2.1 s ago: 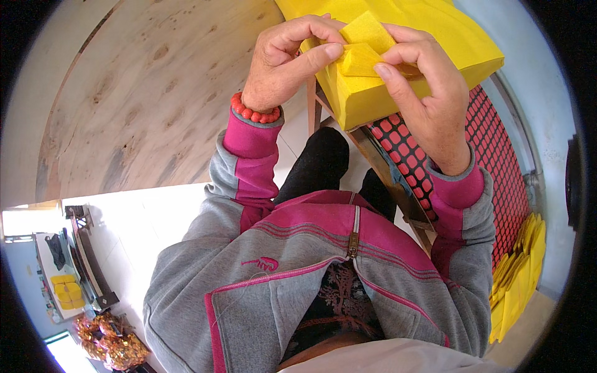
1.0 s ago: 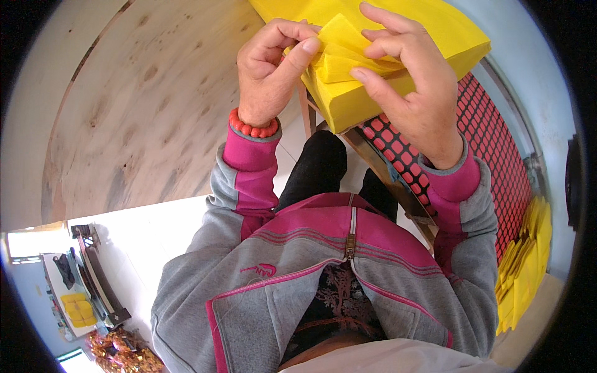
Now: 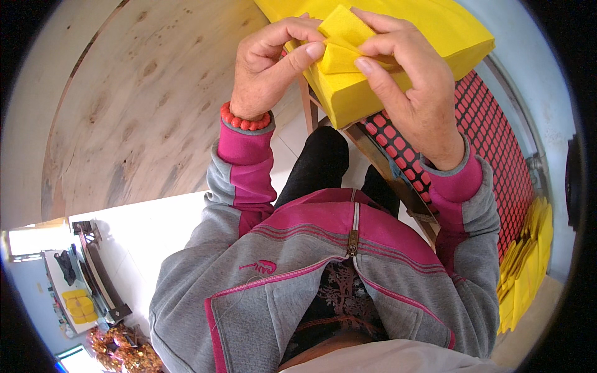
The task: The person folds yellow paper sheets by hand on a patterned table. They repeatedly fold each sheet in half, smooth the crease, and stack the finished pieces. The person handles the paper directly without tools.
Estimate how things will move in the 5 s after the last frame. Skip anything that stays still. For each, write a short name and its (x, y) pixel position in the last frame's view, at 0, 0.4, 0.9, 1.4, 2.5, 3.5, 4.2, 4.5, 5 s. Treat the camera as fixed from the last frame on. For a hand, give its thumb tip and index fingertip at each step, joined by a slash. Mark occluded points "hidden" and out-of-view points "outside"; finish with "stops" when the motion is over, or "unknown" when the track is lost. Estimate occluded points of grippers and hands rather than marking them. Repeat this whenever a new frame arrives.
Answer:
stack of yellow paper sheets: (349, 34) (349, 32) (348, 33) (345, 105) (382, 38) (357, 36) (355, 33) stops
left hand: (316, 48)/(323, 44) (304, 37)/(302, 29) (306, 49)/(321, 42) (296, 8)/(318, 5) (314, 44)/(339, 45) (313, 41)/(340, 42) (304, 51)/(330, 44) (308, 53)/(329, 45) (318, 48)/(328, 45)
right hand: (363, 64)/(375, 49) (361, 68)/(370, 48) (363, 77)/(370, 51) (427, 167)/(428, 148) (401, 169)/(410, 159) (377, 80)/(373, 58) (373, 70)/(376, 57) stops

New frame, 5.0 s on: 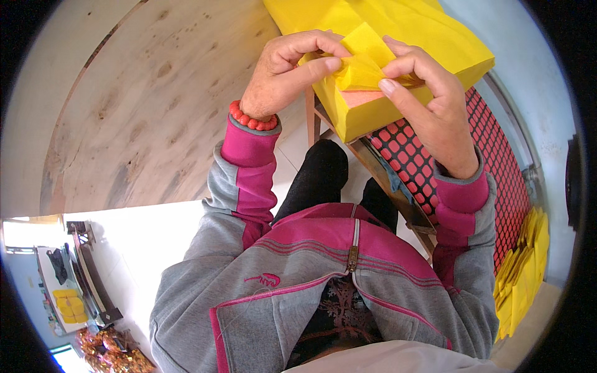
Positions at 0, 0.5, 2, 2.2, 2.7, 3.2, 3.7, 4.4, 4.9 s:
left hand: (335, 64)/(344, 61) (339, 49)/(338, 44) (325, 63)/(339, 59) (328, 69)/(337, 61) (338, 68)/(339, 64) (337, 73)/(337, 63) (335, 63)/(336, 60) (337, 55)/(338, 51) (329, 52)/(337, 50)
right hand: (387, 85)/(391, 75) (389, 83)/(395, 67) (385, 82)/(384, 71) (385, 82)/(385, 70) (383, 80)/(387, 71) (384, 76)/(387, 72) (382, 75)/(386, 69) stops

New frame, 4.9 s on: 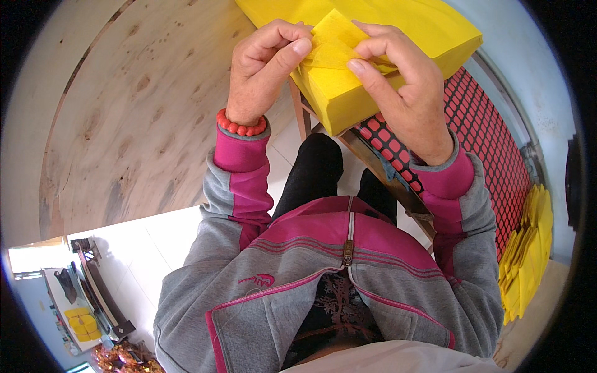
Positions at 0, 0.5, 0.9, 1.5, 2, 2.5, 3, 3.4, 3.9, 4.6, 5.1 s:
stack of yellow paper sheets: (343, 35) (347, 37) (346, 36) (345, 36) (346, 36) (350, 99) (353, 81) (379, 43) (365, 36) (348, 38) (347, 37)
left hand: (303, 46)/(312, 43) (311, 53)/(312, 50) (310, 48)/(314, 49) (310, 51)/(313, 50) (321, 61)/(314, 48) (312, 40)/(305, 32) (302, 47)/(321, 42) (310, 56)/(334, 56) (309, 52)/(337, 57) (300, 60)/(327, 60) (302, 66)/(321, 57)
right hand: (357, 64)/(363, 54) (358, 61)/(366, 49) (356, 67)/(372, 50) (355, 67)/(362, 55) (361, 54)/(365, 44) (354, 220)/(355, 214) (393, 161)/(402, 150) (384, 173)/(393, 161) (415, 128)/(418, 116) (364, 82)/(362, 67) (361, 77)/(364, 62)

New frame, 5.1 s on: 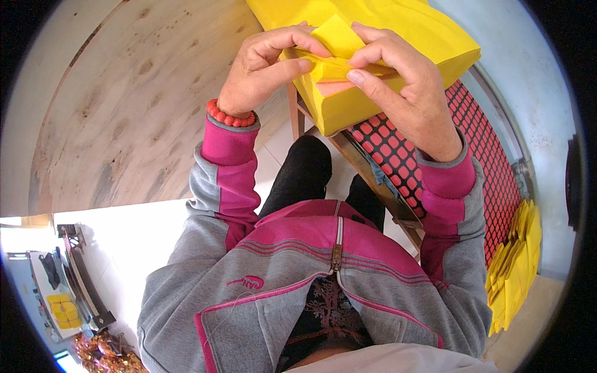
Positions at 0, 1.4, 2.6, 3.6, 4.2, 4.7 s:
left hand: (301, 64)/(321, 57) (311, 65)/(318, 55) (321, 72)/(316, 54) (307, 53)/(315, 49) (311, 54)/(311, 50) (308, 48)/(311, 46)
right hand: (357, 77)/(361, 64) (357, 75)/(363, 64) (354, 64)/(363, 58) (357, 76)/(360, 65) (361, 71)/(369, 59) (356, 74)/(361, 62)

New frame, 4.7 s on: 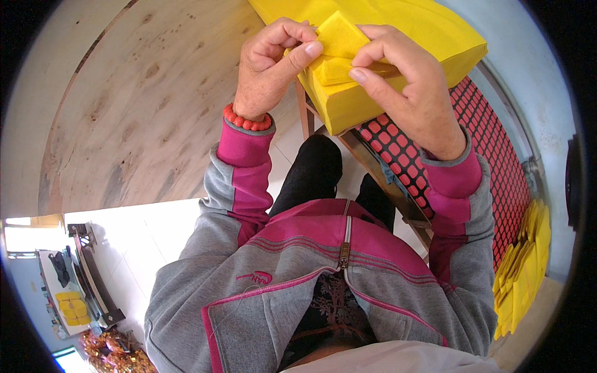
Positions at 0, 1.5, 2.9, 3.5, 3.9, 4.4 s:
stack of yellow paper sheets: (347, 39) (346, 87) (352, 38) stops
left hand: (312, 48)/(315, 45) (283, 36)/(298, 27) (307, 57)/(333, 58) (304, 64)/(327, 57) (315, 48)/(313, 40) (310, 59)/(319, 52)
right hand: (360, 72)/(365, 60) (395, 171)/(406, 159) (373, 81)/(367, 68) (368, 76)/(369, 68) (370, 73)/(374, 61) (367, 72)/(369, 63)

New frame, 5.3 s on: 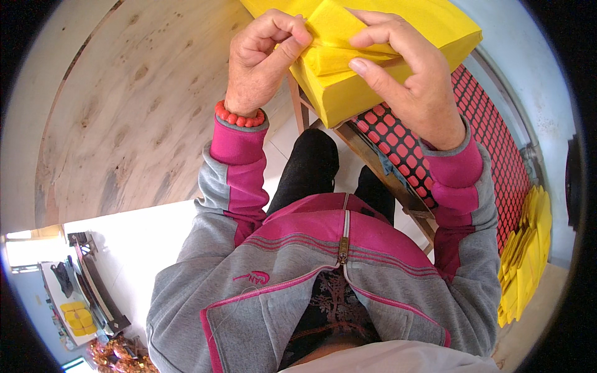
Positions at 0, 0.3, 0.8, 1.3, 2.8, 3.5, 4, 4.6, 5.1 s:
stack of yellow paper sheets: (341, 28) (341, 27) (342, 27) (342, 28) (334, 87) (363, 33) (342, 28) (343, 30) (346, 31)
left hand: (296, 39)/(298, 35) (299, 46)/(316, 42) (308, 53)/(310, 48) (294, 37)/(292, 30) (277, 29)/(292, 20) (302, 50)/(325, 50) (306, 51)/(329, 51) (301, 60)/(323, 51) (313, 46)/(314, 39)

